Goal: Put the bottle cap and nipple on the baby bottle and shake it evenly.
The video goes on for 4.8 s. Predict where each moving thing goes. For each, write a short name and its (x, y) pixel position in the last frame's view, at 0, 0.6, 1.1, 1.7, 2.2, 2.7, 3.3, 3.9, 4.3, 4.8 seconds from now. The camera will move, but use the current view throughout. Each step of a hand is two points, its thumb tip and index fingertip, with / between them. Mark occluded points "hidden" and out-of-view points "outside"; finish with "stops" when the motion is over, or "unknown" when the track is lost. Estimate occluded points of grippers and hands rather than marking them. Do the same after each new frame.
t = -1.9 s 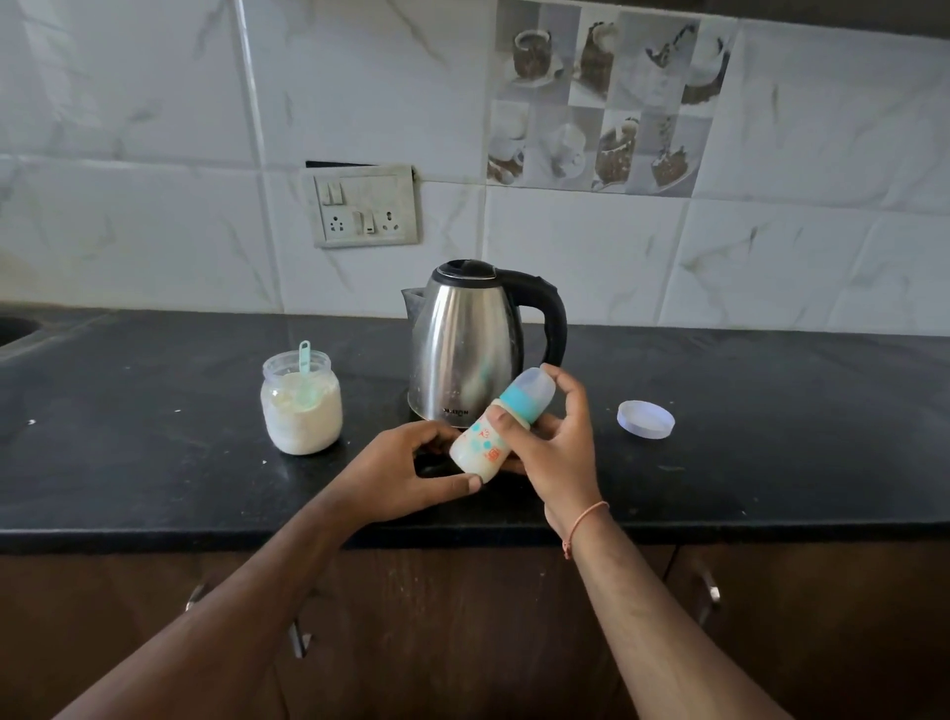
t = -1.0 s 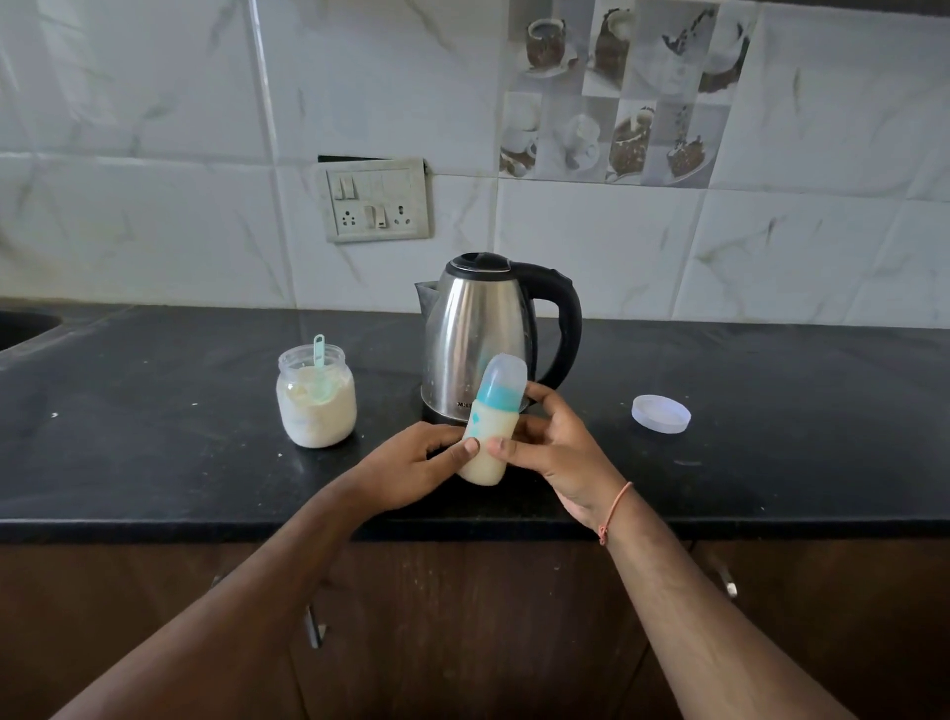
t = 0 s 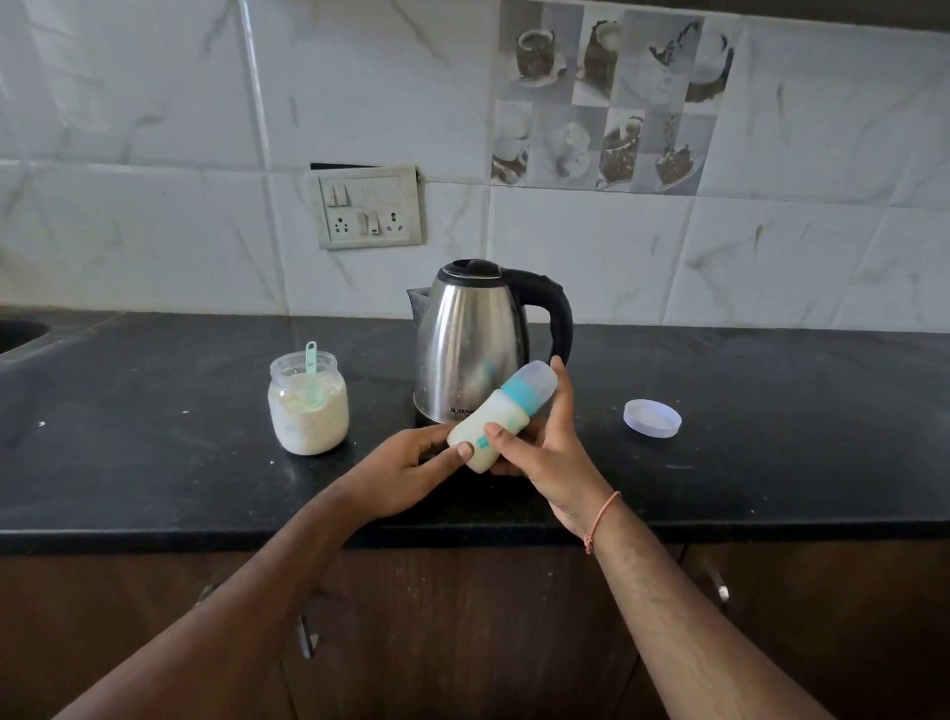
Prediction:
baby bottle with teal collar and clear cap: (502, 416) (551, 403) (522, 423) (537, 412) (520, 422) (532, 416) (523, 417) (593, 404) (513, 425) (516, 424)
left hand: (468, 446)/(479, 433) (482, 482)/(468, 415) (482, 479)/(465, 415) (477, 466)/(454, 407) (473, 459)/(454, 411) (482, 482)/(459, 415) stops
right hand: (485, 432)/(553, 359) (542, 394)/(593, 371) (518, 407)/(562, 371) (530, 396)/(578, 368) (523, 400)/(564, 373) (540, 393)/(579, 376) (527, 391)/(568, 373) (577, 384)/(619, 388) (530, 395)/(562, 380) (536, 394)/(568, 377)

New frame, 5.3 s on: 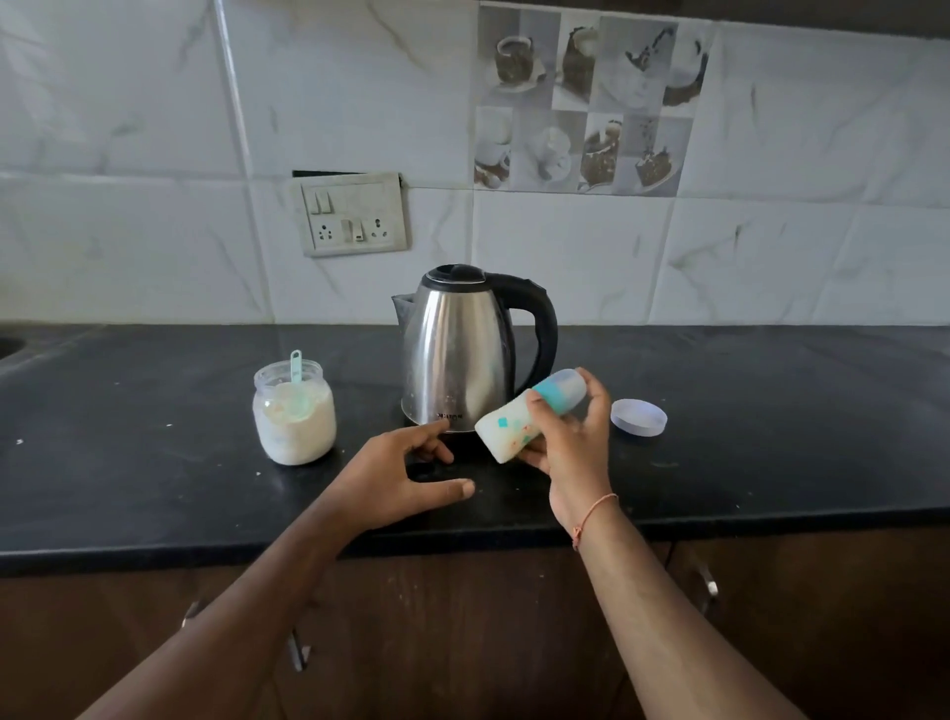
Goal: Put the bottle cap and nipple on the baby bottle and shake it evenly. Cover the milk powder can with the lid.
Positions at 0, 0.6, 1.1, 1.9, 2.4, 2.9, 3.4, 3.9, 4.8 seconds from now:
baby bottle with teal collar and clear cap: (530, 414) (472, 435) (473, 433) (595, 397) (594, 386) (598, 379) (590, 386) stops
clear milk powder jar: (294, 414) (294, 414) (294, 414) (294, 414) (294, 414) (294, 414) (294, 414) (312, 407) (437, 434)
pale lavender jar lid: (638, 417) (638, 417) (638, 417) (638, 417) (638, 417) (638, 417) (634, 406) (637, 424) (485, 409)
left hand: (472, 486)/(447, 416) (463, 494)/(471, 444) (461, 490)/(466, 443) (453, 471)/(456, 438) (456, 474)/(457, 436) (455, 469)/(457, 435) (372, 416)/(257, 380) (357, 430)/(275, 387) (474, 487)/(437, 413)
right hand: (533, 396)/(572, 373) (453, 462)/(486, 395) (457, 473)/(484, 412) (582, 439)/(609, 388) (588, 427)/(607, 383) (592, 420)/(621, 373) (608, 415)/(663, 388) (608, 430)/(658, 392) (508, 435)/(513, 351)

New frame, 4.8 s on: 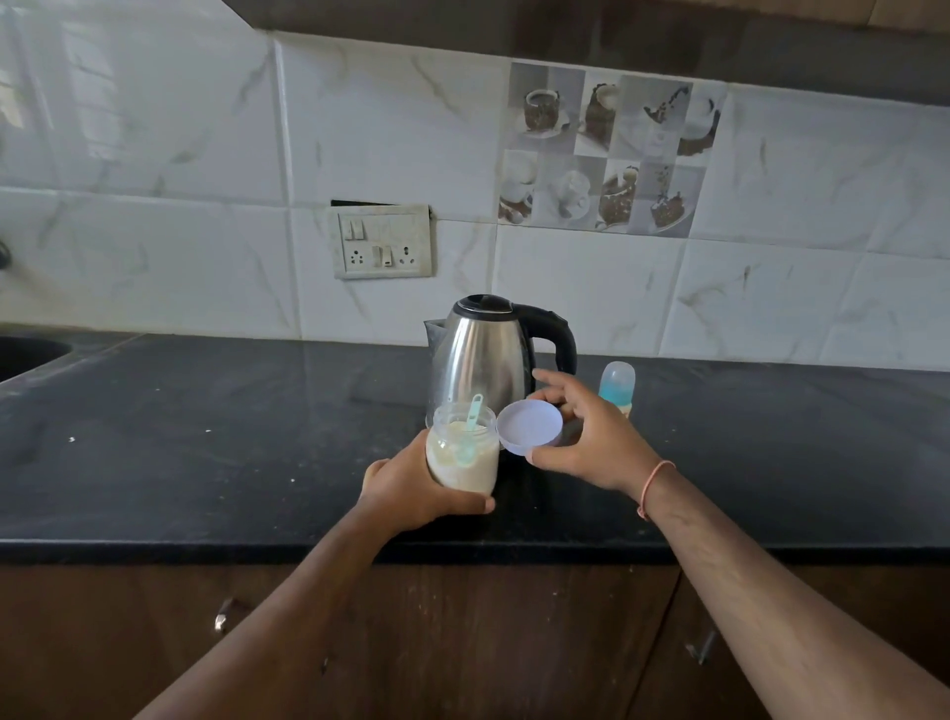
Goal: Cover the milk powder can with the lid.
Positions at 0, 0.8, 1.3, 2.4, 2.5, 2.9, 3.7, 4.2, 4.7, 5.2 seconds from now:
pale lavender jar lid: (530, 426) (448, 416) (443, 419) (451, 416) stops
right hand: (529, 456)/(536, 377) (466, 432)/(442, 393) (472, 433)/(436, 398) (461, 426)/(438, 381) (451, 426)/(444, 393) (461, 420)/(443, 384) (459, 426)/(438, 380) (446, 417)/(445, 381) (443, 425)/(439, 378) (454, 424)/(439, 382)

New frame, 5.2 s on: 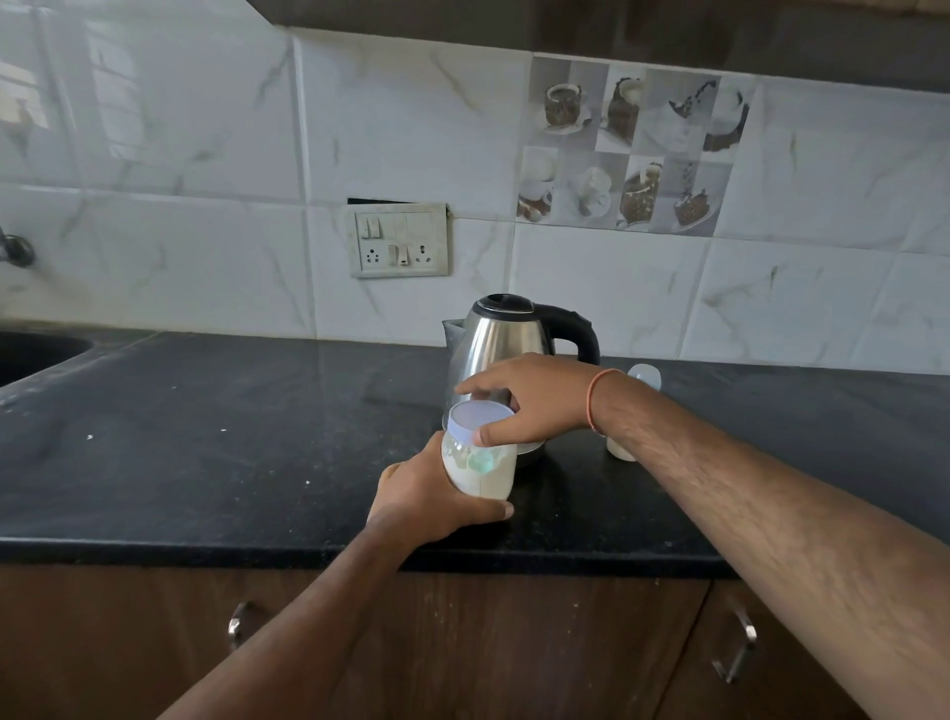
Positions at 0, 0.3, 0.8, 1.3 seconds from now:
clear milk powder jar: (479, 459) (479, 461) (470, 464) (396, 444)
pale lavender jar lid: (479, 419) (477, 420) (470, 424) (396, 403)
left hand: (514, 507)/(469, 437) (512, 507)/(469, 435) (493, 526)/(458, 450) (397, 495)/(388, 456)
right hand: (474, 428)/(458, 384) (464, 430)/(462, 394) (473, 501)/(496, 435) (407, 473)/(422, 432)

